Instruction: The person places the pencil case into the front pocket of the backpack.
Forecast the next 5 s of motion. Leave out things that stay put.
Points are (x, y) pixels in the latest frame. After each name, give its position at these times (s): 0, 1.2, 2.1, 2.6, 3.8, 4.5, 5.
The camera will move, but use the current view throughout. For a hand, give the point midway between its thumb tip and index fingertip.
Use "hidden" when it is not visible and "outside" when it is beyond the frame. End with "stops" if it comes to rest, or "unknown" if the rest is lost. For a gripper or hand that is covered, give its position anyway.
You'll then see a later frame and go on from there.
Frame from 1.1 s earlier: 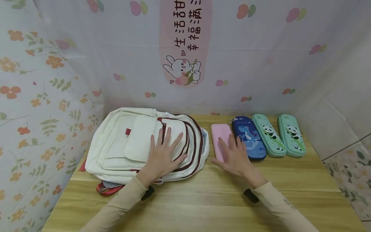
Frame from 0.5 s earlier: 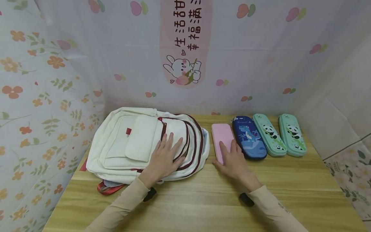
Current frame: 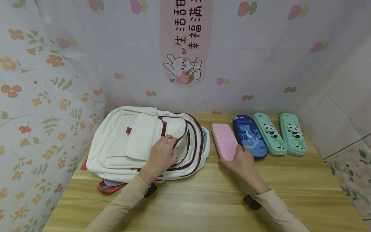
pink pencil case: (225, 141) (175, 142) (166, 150) (167, 151) (170, 152) stops
left hand: (177, 144) (157, 134) (148, 135) (148, 135) (154, 137) stops
right hand: (233, 153) (186, 144) (173, 151) (174, 149) (241, 137) (255, 149) (255, 150)

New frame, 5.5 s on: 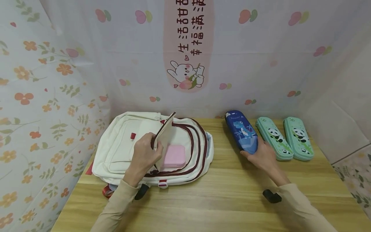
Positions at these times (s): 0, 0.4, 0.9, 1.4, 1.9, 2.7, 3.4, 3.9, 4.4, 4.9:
dark blue dinosaur pencil case: (242, 131) (219, 131) (196, 134) (184, 134) (175, 133) (172, 133) (176, 134) stops
left hand: (159, 142) (158, 139) (163, 135) (166, 132) (165, 129) (165, 130) (163, 133) (163, 135) stops
right hand: (253, 144) (234, 141) (215, 140) (202, 135) (188, 131) (178, 133) (193, 127) (223, 126) (253, 132) (276, 144)

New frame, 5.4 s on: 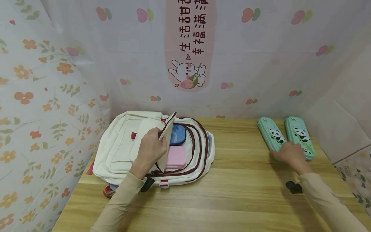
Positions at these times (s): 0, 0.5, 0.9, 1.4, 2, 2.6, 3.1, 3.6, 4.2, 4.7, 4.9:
mint green panda pencil case: (274, 137) (273, 137) (269, 132) (251, 129) (223, 137) (207, 151) (194, 148) (184, 145) (173, 146) (174, 146) (176, 147)
left hand: (164, 137) (165, 137) (165, 137) (165, 137) (164, 137) (164, 136) (166, 132) (169, 129) (167, 129) (169, 130) (168, 132)
right hand: (284, 152) (283, 154) (282, 150) (267, 143) (243, 147) (226, 154) (213, 149) (205, 146) (187, 147) stops

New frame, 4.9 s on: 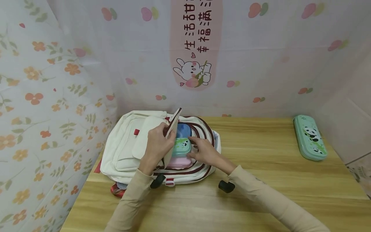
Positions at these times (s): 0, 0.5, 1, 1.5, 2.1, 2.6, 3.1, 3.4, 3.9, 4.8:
mint green panda pencil case: (310, 137) (310, 137) (310, 137) (310, 137) (310, 136) (310, 137) (309, 136) (300, 132) (271, 128) (218, 132)
right hand: (190, 146) (213, 137) (244, 132) (278, 131) (311, 138) (317, 149) (319, 151) (312, 148) (285, 142) (237, 139)

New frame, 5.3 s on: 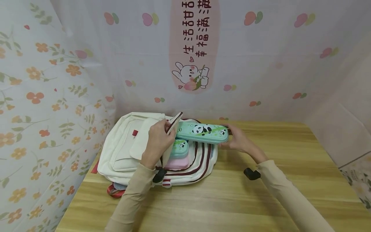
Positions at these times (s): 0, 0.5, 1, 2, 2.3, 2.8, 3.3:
mint green panda pencil case: (201, 131) (195, 130) (190, 128) (186, 128) (185, 128) (184, 129) hidden
left hand: (173, 129) (177, 125) (179, 123) (182, 122) (182, 122) (183, 123) (188, 130)
right hand: (222, 135) (218, 132) (214, 130) (198, 128) (192, 129) (187, 129) (196, 131)

